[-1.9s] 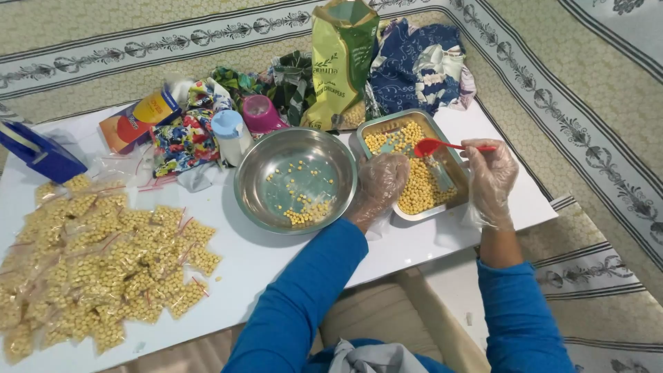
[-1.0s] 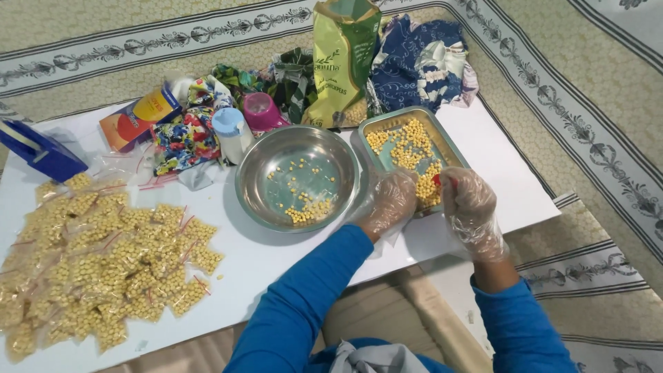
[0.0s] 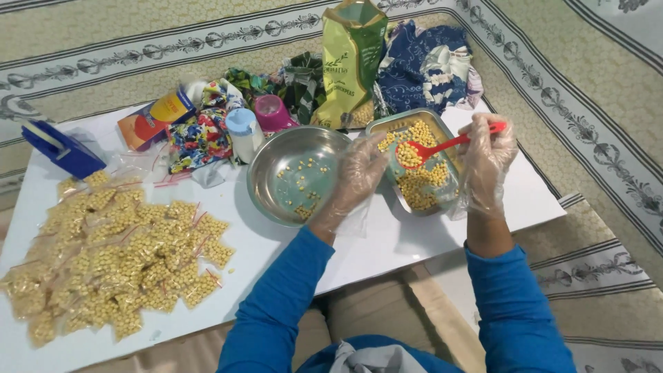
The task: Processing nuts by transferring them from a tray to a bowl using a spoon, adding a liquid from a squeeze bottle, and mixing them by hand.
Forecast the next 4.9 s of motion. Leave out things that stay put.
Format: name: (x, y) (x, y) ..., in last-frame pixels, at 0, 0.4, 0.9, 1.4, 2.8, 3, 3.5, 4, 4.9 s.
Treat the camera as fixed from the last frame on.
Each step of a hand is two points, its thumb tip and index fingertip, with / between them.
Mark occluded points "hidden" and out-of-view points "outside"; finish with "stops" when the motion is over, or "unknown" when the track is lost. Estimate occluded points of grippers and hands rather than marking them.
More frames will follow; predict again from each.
red plastic spoon: (445, 145) (329, 154) (386, 138) (433, 163) (467, 171) (460, 163) (354, 150) (311, 160) (424, 135)
left hand: (387, 156)/(385, 133) (273, 153)/(276, 139) (328, 172)/(313, 145) (402, 199)/(410, 170) (417, 165)/(426, 156) (416, 174)/(415, 150) (319, 159)/(311, 139) (283, 162)/(272, 149) (396, 169)/(397, 146)
right hand: (482, 115)/(477, 121) (343, 152)/(340, 155) (408, 143)/(401, 142) (448, 164)/(441, 166) (502, 155)/(499, 158) (494, 145)/(489, 152) (380, 135)/(374, 142) (333, 163)/(328, 160) (432, 142)/(430, 134)

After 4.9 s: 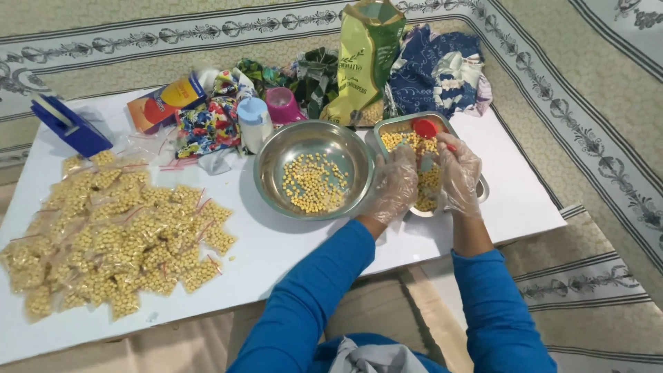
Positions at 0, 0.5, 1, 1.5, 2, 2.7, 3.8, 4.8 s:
red plastic spoon: (435, 136) (431, 158) (465, 162) (469, 170) (449, 189) (467, 181) (318, 165) (439, 165)
left hand: (404, 168)/(407, 145) (398, 168)/(404, 139) (426, 197)/(423, 176) (429, 204)/(421, 176) (414, 192)/(413, 187) (423, 181)/(423, 168) (294, 170)/(287, 149) (401, 173)/(396, 173)
right hand: (442, 144)/(441, 135) (450, 162)/(443, 158) (488, 169)/(483, 166) (474, 173)/(469, 174) (457, 177)/(450, 180) (500, 163)/(496, 163) (339, 175)/(329, 168) (457, 164)/(446, 163)

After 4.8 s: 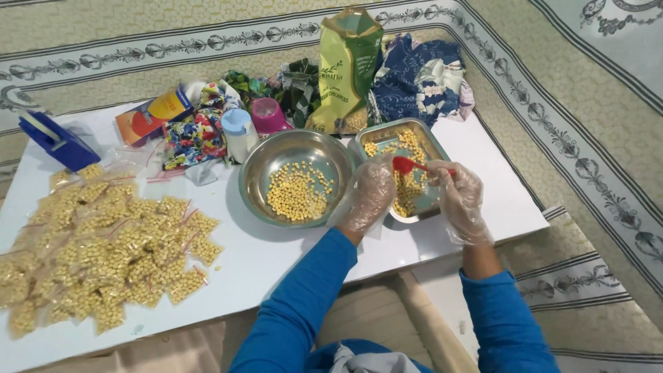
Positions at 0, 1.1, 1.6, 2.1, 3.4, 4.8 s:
red plastic spoon: (420, 167) hidden (429, 188) (442, 175) (341, 160) (436, 194)
left hand: (386, 176)/(381, 176) (405, 192)/(401, 192) (406, 187)/(402, 186) (399, 169)/(396, 172) (318, 178)/(309, 151) (395, 196)/(395, 194)
right hand: (437, 165)/(427, 164) (423, 179)/(424, 185) (444, 161)/(434, 166) (473, 152)/(467, 157) (365, 168)/(358, 165) (444, 185)/(441, 197)

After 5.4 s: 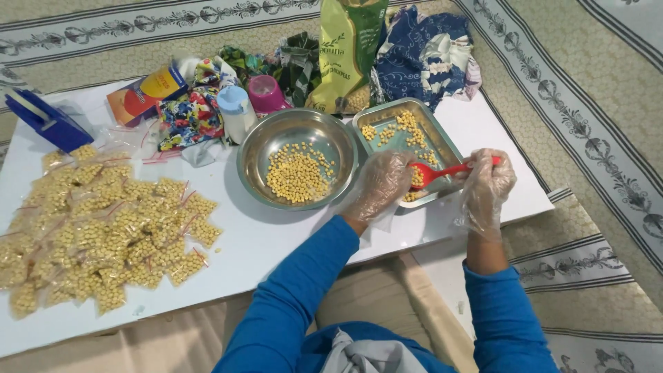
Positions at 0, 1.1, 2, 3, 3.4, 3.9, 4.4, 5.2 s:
red plastic spoon: (450, 171) (328, 134) (408, 134) (406, 152) stops
white squeeze bottle with blue cap: (237, 114) (237, 114) (237, 114) (237, 114) (237, 114) (237, 114) (233, 108) (243, 100)
left hand: (410, 169)/(417, 161) (297, 133)/(289, 123) (412, 159)/(409, 146) (293, 180)/(288, 152) (292, 203)/(277, 171) (291, 156)/(290, 158) (236, 113)/(220, 84) (257, 108)/(219, 75)
right hand: (485, 148)/(474, 155) (350, 132)/(345, 133) (420, 154)/(414, 150) (286, 162)/(278, 144) (283, 193)/(279, 148) (283, 167)/(289, 155) (294, 146)/(282, 139) (262, 113)/(262, 103)

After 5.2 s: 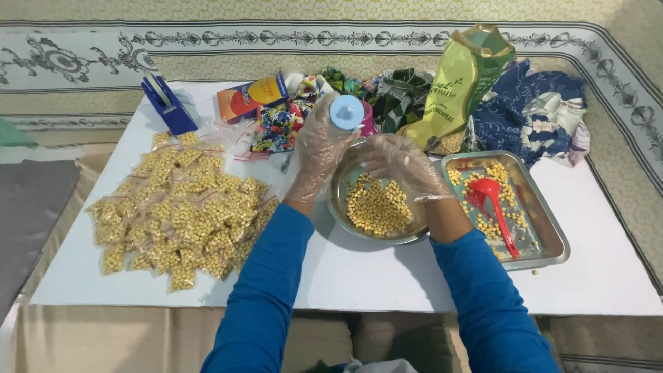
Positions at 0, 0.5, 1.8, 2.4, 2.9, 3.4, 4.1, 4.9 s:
white squeeze bottle with blue cap: (343, 122) (390, 138) (329, 126) (332, 134) stops
batch of yellow chickpeas: (378, 206) (378, 206) (378, 206) (378, 206) (380, 223) (379, 207) (380, 222) (380, 201)
left hand: (358, 134)/(335, 97) (373, 148)/(382, 112) (352, 128)/(325, 102) (389, 161)/(387, 138) (381, 179)/(374, 195) (373, 166)/(366, 165) (379, 203)/(371, 198) (374, 219)/(365, 187)
right hand: (371, 142)/(368, 131) (378, 123)/(401, 101) (366, 157)/(357, 143) (385, 182)/(381, 162) (384, 232)/(379, 210) (388, 179)/(388, 181) (368, 231)/(371, 195) (385, 219)/(386, 177)

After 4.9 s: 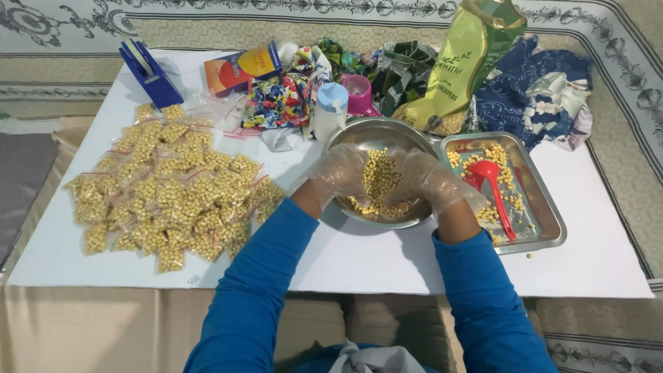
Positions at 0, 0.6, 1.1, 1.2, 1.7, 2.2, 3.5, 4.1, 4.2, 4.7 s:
left hand: (372, 200)/(363, 167) (375, 151)/(381, 151) (371, 191)/(370, 155) (373, 200)/(375, 167) (371, 161)/(376, 160) (371, 184)/(368, 159) (370, 199)/(370, 173) (376, 131)/(369, 137) (376, 135)/(371, 133) (369, 180)/(373, 184)
right hand: (383, 200)/(386, 157) (376, 161)/(372, 150) (375, 172)/(375, 138) (364, 206)/(370, 151) (373, 171)/(377, 152) (375, 177)/(387, 144) (369, 204)/(368, 162) (386, 152)/(380, 140) (387, 154)/(384, 142) (376, 205)/(375, 177)

